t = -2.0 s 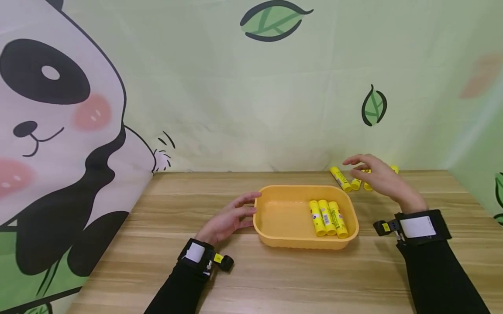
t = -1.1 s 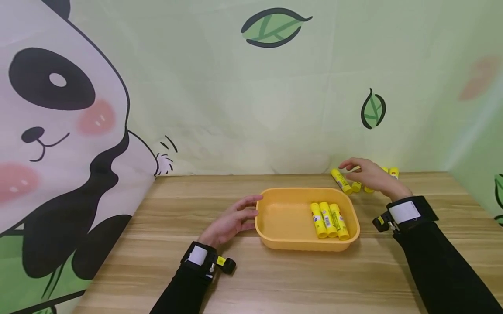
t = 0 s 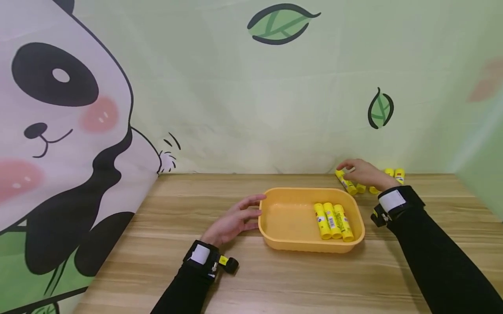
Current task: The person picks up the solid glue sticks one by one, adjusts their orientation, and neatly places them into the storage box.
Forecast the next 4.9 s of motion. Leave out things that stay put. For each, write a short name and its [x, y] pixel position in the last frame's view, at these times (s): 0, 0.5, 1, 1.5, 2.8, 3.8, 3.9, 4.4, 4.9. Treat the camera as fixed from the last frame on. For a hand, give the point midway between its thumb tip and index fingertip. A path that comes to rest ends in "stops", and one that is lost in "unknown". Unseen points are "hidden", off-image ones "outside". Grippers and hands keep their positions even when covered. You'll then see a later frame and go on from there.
yellow glue stick: [346, 181] [347, 182] [347, 183] [346, 183] [344, 181] [348, 175] [349, 175] [348, 172] [344, 171]

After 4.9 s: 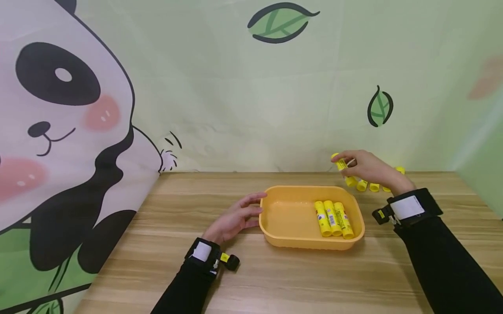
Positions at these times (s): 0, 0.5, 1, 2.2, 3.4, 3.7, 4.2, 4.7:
yellow glue stick: [343, 169] [340, 176] [332, 188] [314, 204] [313, 217] stops
right hand: [326, 167] [322, 174] [313, 184] [299, 201] [300, 208] stops

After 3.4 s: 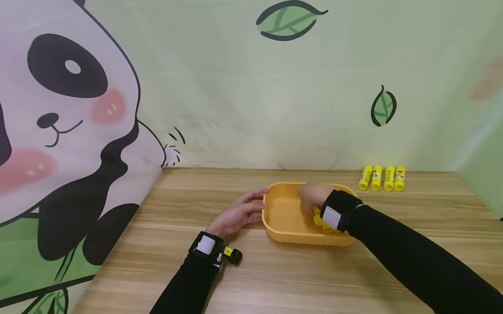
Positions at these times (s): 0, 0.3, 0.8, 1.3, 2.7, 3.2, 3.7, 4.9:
right hand: [303, 205] [302, 207] [303, 209] [303, 208] [318, 161] [342, 156] [351, 162] [354, 169]

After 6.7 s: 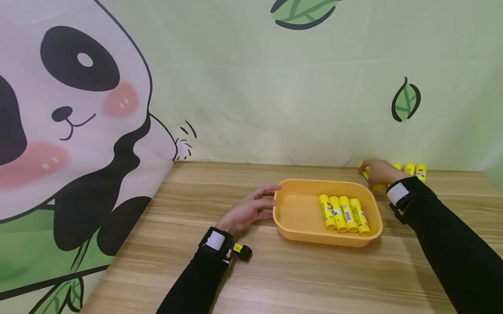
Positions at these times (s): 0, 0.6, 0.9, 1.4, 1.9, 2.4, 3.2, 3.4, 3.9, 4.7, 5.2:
yellow glue stick: [370, 177] [369, 178] [372, 184] [374, 186] [376, 181] [376, 173] [373, 169] [373, 168] [367, 162] [340, 164] [333, 165]
right hand: [354, 178] [351, 179] [352, 182] [353, 185] [357, 178] [357, 171] [353, 167] [353, 166] [347, 161] [323, 164] [317, 166]

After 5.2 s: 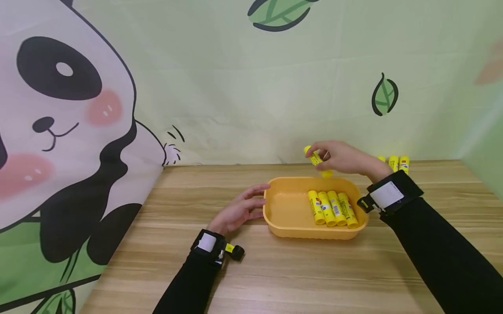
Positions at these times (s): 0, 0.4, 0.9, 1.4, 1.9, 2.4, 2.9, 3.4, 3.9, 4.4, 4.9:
yellow glue stick: [317, 161] [314, 165] [311, 180] [307, 192] [306, 198] [307, 200] [308, 210] stops
right hand: [303, 163] [299, 166] [295, 180] [292, 193] [291, 198] [292, 200] [294, 202] [293, 203] [290, 187] [307, 164] [335, 146]

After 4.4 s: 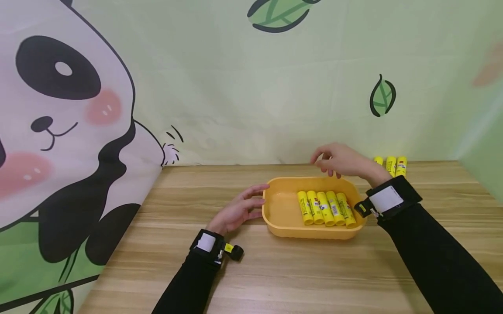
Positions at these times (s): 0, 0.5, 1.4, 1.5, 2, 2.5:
right hand: [306, 164] [334, 146] [361, 148] [363, 148] [366, 150] [367, 150]

